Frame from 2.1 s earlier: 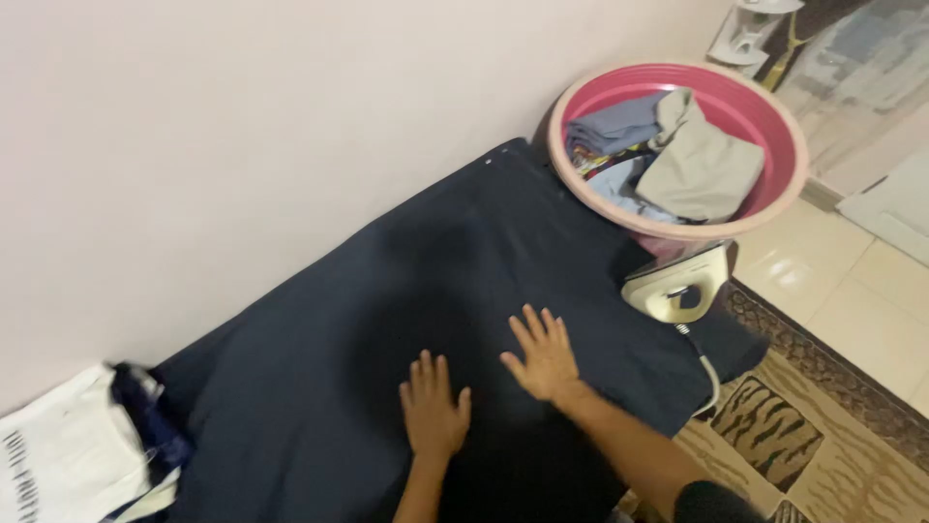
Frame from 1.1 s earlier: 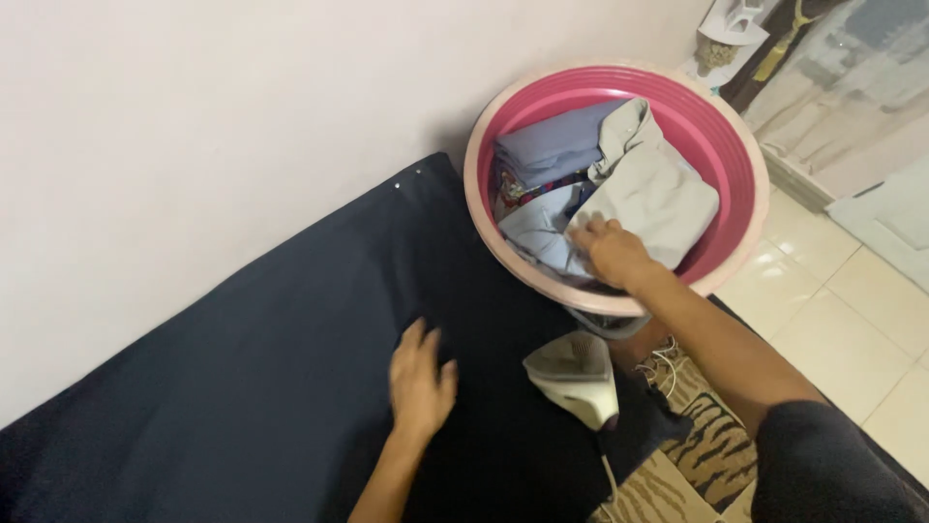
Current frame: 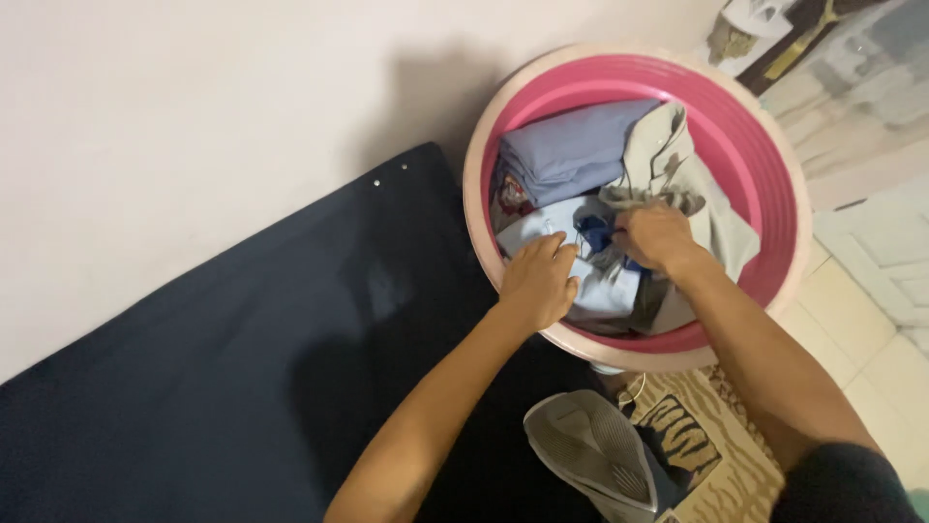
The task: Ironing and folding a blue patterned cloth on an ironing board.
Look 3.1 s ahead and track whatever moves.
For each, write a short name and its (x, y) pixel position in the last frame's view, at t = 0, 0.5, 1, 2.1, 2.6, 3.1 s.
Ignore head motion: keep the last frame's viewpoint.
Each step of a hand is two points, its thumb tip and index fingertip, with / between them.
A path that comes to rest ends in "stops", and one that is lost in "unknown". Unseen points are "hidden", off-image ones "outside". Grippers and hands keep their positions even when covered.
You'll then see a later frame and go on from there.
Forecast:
blue cloth with white squiggles: (595, 235) (556, 257) (255, 248) (136, 306) (127, 270) (339, 356)
beige garment: (692, 211) (623, 97) stops
left hand: (573, 278)/(573, 241) (522, 220)/(507, 210) (67, 104)/(92, 91) outside outside (281, 497)/(264, 515)
right hand: (627, 231)/(630, 234) (620, 215)/(637, 173) (342, 243)/(333, 244) unknown

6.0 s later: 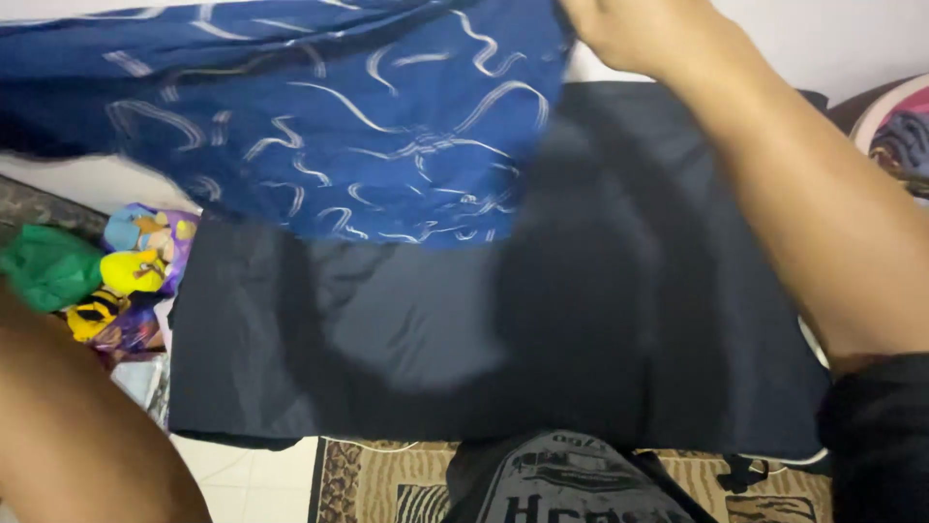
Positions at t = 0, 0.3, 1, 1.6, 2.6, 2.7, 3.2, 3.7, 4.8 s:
blue cloth with white squiggles: hidden (333, 265) (549, 272) (551, 301) (563, 223) (571, 222) (568, 221) (556, 241) (556, 241)
white and purple iron: (875, 317) (875, 317) (875, 317) (875, 317) (875, 317) (875, 317) (875, 317) (883, 279) (558, 217)

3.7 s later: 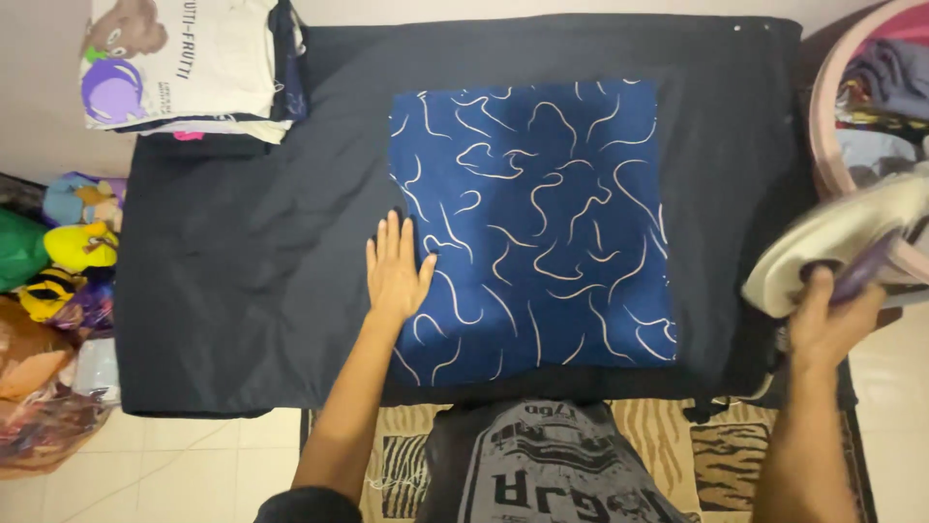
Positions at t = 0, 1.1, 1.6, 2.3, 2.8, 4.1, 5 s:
white and purple iron: (839, 250) (514, 221) (610, 205) (434, 239) (448, 228) (465, 139) (588, 86)
left hand: (430, 259)/(404, 223) (419, 239)/(410, 204) (417, 237)/(407, 202) (414, 245)/(411, 203) (413, 235)/(404, 199) (401, 176)/(390, 136) (402, 150)/(383, 108)
right hand: (814, 277)/(838, 281) (537, 218)/(537, 184) (650, 202)/(655, 169) (454, 228)/(449, 194) (458, 224)/(457, 191) (499, 143)/(491, 106) (643, 84)/(646, 45)

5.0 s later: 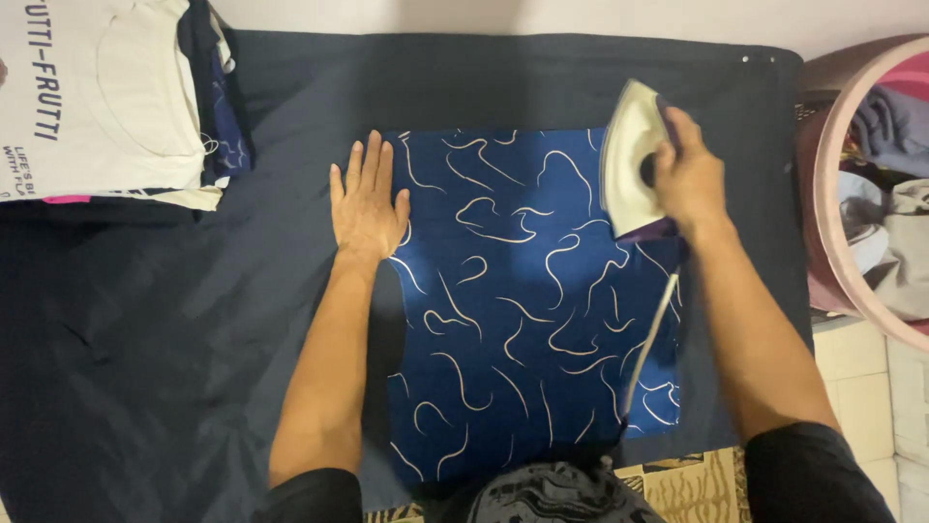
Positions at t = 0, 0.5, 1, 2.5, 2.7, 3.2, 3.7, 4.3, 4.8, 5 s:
white and purple iron: (639, 164) (561, 200) (544, 251) (637, 182) (696, 176) (476, 223) (465, 208) (512, 296) (709, 309) (651, 291)
left hand: (405, 194)/(386, 147) (409, 195)/(390, 149) (407, 199)/(389, 153) (402, 197)/(383, 152) (403, 199)/(383, 154) (433, 265)/(417, 242) (439, 282)/(422, 255) (440, 270)/(419, 236) (445, 277)/(417, 241) (436, 271)/(414, 240)
right hand: (663, 151)/(667, 113) (570, 197)/(572, 150) (552, 237)/(545, 200) (658, 167)/(662, 129) (720, 158)/(732, 123) (489, 228)/(484, 198) (470, 193)/(474, 170) (512, 288)/(504, 254) (720, 294)/(729, 262) (655, 286)/(655, 249)

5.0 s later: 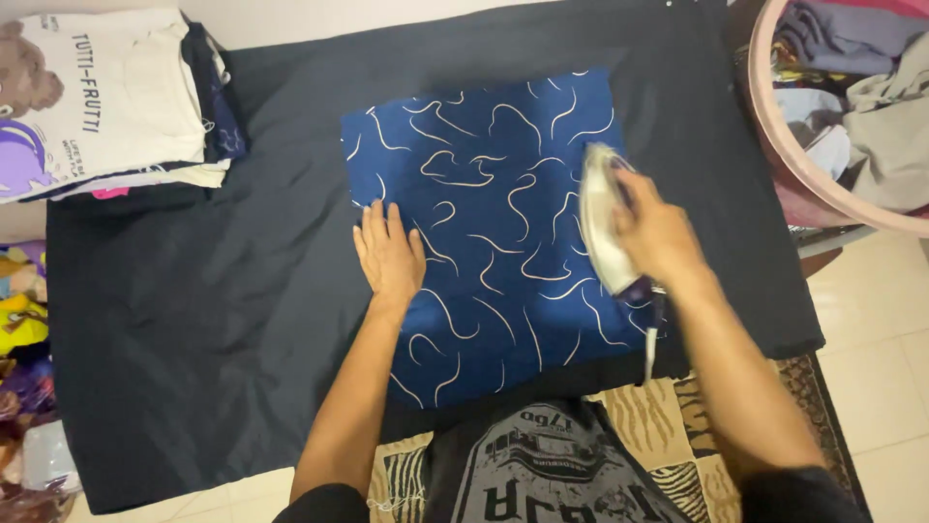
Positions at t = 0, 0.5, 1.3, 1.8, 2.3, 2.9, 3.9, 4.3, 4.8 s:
white and purple iron: (613, 222) (492, 242) (699, 242) (506, 274) (585, 259) (521, 288) (493, 359) (491, 305) (479, 364)
left hand: (418, 234)/(394, 206) (415, 234)/(395, 199) (437, 241)/(432, 209) (377, 252)/(407, 217) (453, 272)/(426, 238) (409, 251)/(410, 231) (443, 253)/(424, 217) stops
right hand: (615, 216)/(613, 182) (494, 227)/(485, 203) (712, 229)/(724, 193) (504, 273)/(496, 239) (604, 251)/(603, 220) (549, 301)/(531, 272) (496, 385)/(497, 363) (487, 326)/(499, 305) (485, 392)/(485, 366)

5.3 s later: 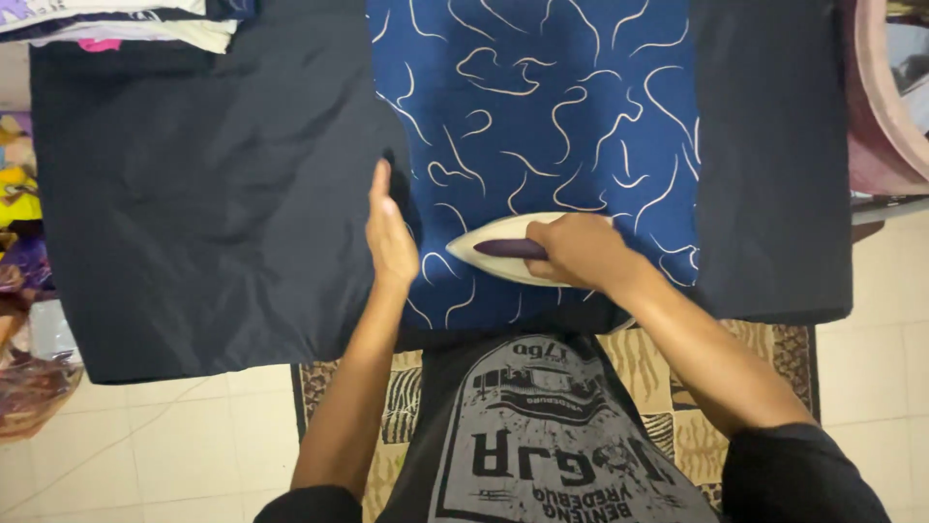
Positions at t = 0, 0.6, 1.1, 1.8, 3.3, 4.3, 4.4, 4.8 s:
blue cloth with white squiggles: (544, 153) (544, 153) (544, 153) (544, 153) (564, 105) (548, 72) (546, 89) (526, 102)
white and purple iron: (520, 250) (681, 259) (523, 219) (789, 150) (852, 219) stops
left hand: (387, 200)/(384, 163) (449, 236)/(422, 195) (454, 253)/(426, 203) (434, 258)/(400, 212) (385, 250)/(382, 254) (370, 208)/(364, 214) (363, 222)/(357, 227) (372, 233)/(344, 222)
right hand: (535, 267)/(543, 243) (699, 266)/(714, 254) (531, 237)/(545, 215) (799, 165)/(823, 158) (694, 234)/(697, 219) (654, 180)/(676, 173) (656, 195)/(672, 189) (762, 261)/(821, 289)

